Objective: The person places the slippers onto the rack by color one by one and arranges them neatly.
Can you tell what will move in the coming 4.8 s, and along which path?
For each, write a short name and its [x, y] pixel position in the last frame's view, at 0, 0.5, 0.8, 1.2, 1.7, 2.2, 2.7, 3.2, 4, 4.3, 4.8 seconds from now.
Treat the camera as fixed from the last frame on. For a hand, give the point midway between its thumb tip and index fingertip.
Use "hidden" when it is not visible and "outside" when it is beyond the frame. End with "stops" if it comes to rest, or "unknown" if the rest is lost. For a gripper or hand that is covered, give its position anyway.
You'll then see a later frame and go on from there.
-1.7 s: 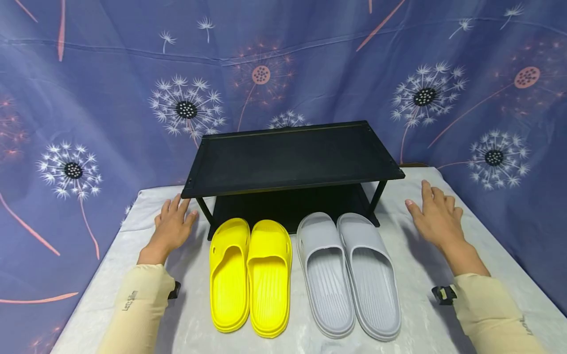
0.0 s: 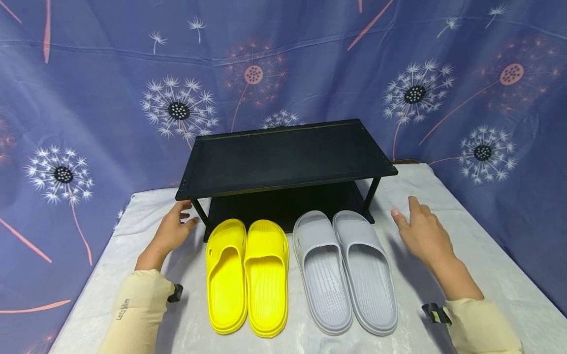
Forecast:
right hand: [411, 203] [409, 208] [408, 210] [407, 211] [401, 217] [394, 230] [390, 242] [390, 248] [389, 267] [390, 273] [385, 277]

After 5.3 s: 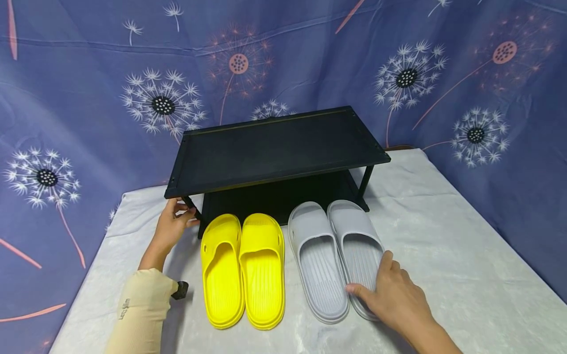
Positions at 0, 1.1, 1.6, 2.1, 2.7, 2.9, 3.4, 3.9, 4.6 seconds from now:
gray slipper: [361, 259] [361, 259] [360, 259] [363, 260] [367, 259] [369, 258] [375, 254] [385, 248] [400, 233]
right hand: [376, 274] [375, 280] [377, 282] [380, 282] [384, 281] [386, 279] [394, 276] [404, 271] [415, 261]

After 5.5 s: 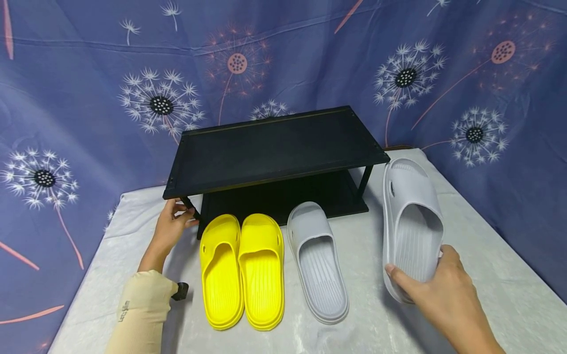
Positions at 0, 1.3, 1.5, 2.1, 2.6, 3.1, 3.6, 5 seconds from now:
gray slipper: [414, 228] [404, 206] [397, 203] [382, 190] [379, 186] [373, 182] [365, 172] [354, 157]
right hand: [426, 260] [419, 239] [412, 234] [398, 220] [398, 213] [393, 206] [385, 193] [373, 178]

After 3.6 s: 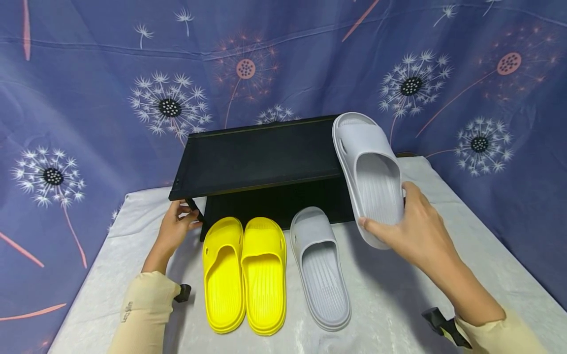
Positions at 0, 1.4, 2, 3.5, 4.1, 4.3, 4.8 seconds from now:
gray slipper: [371, 178] [360, 162] [351, 159] [336, 149] [331, 148] stops
right hand: [391, 199] [379, 184] [370, 178] [356, 163] [352, 158] stops

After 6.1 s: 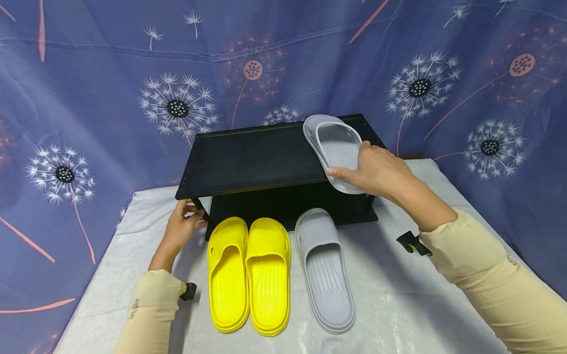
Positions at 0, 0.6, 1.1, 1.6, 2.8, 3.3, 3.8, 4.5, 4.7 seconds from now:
right hand: [354, 157] [357, 151] [360, 161] [364, 172] [370, 205] [366, 224] [360, 246] [354, 266] [354, 271]

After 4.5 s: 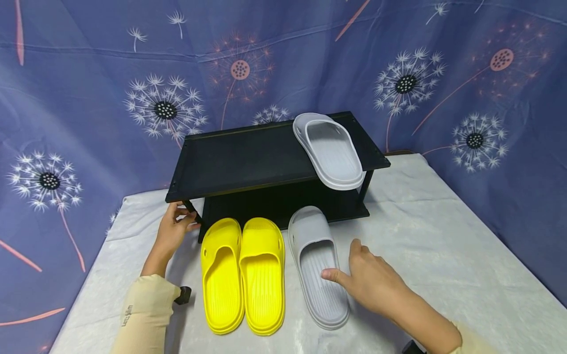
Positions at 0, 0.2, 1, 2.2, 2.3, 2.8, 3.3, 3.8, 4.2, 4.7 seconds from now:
right hand: [346, 262] [345, 266] [341, 282] [334, 289] [334, 289] [330, 293] [329, 294] [328, 293] [328, 290] [330, 288]

